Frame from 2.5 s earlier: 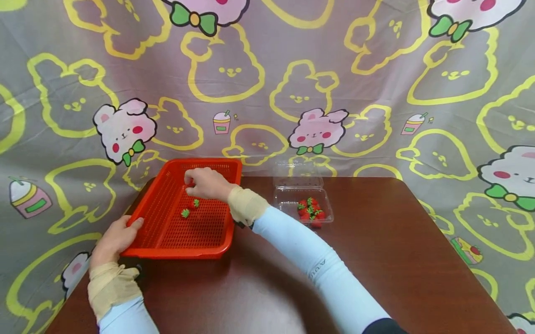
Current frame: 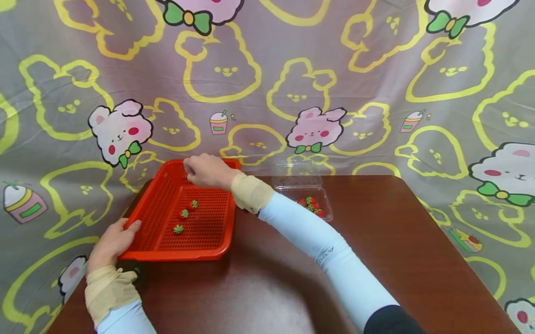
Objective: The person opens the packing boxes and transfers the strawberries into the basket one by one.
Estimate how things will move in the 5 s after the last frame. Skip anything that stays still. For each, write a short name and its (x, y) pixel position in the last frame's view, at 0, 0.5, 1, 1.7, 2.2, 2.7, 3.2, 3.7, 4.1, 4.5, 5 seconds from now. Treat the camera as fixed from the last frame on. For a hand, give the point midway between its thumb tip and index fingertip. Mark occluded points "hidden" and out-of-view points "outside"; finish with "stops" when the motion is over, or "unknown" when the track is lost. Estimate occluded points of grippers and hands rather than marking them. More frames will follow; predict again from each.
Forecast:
red strawberry with green top: (301, 203) (301, 203) (301, 203) (301, 203) (298, 198) (295, 194) (292, 189) (274, 174) (257, 166) (240, 158) (212, 151)
right hand: (190, 175) (230, 165) (273, 164) (297, 197) (299, 205) (297, 208) (288, 193) (268, 178) (251, 170) (234, 163) (207, 158)

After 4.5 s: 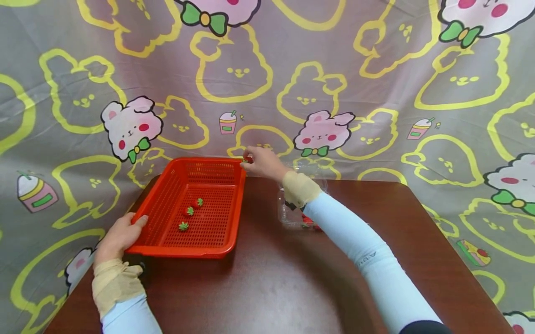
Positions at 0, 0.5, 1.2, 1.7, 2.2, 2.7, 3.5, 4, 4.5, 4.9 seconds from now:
red strawberry with green top: (249, 158) (222, 150) (195, 164) hidden hidden hidden (202, 199) stops
right hand: (242, 162) (216, 156) (192, 173) (193, 188) (196, 200) (194, 193) (202, 153) (254, 135) (295, 162) (302, 191)

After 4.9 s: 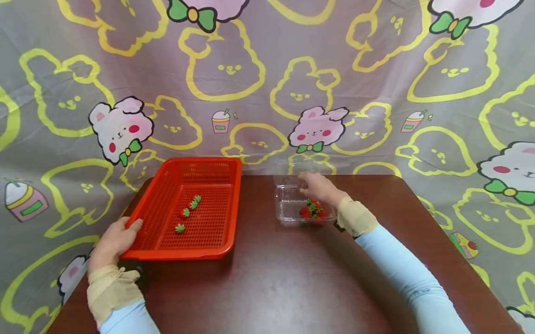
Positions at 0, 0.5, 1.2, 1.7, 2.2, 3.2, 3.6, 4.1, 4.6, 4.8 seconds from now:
red strawberry with green top: (306, 212) (306, 212) (299, 211) (299, 210) (282, 198) (238, 169) (210, 172) (182, 173) (185, 190) (187, 197)
right hand: (297, 188) (303, 209) (301, 212) (301, 209) (297, 199) (233, 175) (205, 177) (179, 180) (175, 205) (179, 215)

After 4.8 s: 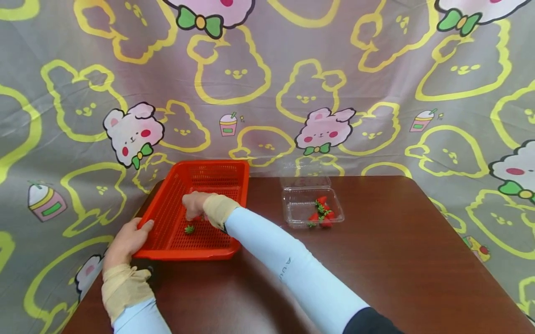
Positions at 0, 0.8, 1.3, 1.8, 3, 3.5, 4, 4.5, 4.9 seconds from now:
red strawberry with green top: (195, 198) (199, 222) stops
right hand: (188, 216) (190, 215) (199, 185) (248, 163) (315, 197) (316, 206) (316, 205) (316, 201) (311, 193)

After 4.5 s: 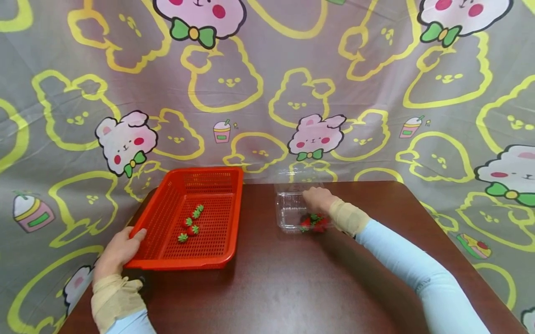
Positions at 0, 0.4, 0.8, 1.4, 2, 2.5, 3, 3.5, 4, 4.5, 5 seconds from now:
red strawberry with green top: hidden hidden (291, 187) (252, 175) (200, 179) (190, 198) (191, 214) (194, 220) stops
right hand: (310, 206) (304, 198) (290, 191) (247, 181) (197, 186) (185, 201) (189, 215) (190, 220) (189, 217) (190, 191) (214, 160)

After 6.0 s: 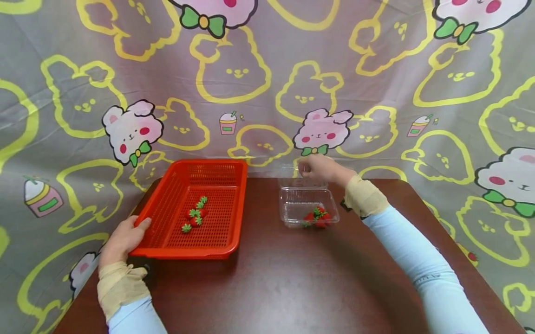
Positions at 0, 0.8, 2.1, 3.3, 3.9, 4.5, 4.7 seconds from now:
red strawberry with green top: (319, 212) (319, 210) (310, 190) (276, 166) (240, 151) (218, 147) (214, 150)
right hand: (302, 175) (318, 210) (306, 195) (268, 169) (233, 156) (214, 151) (211, 154)

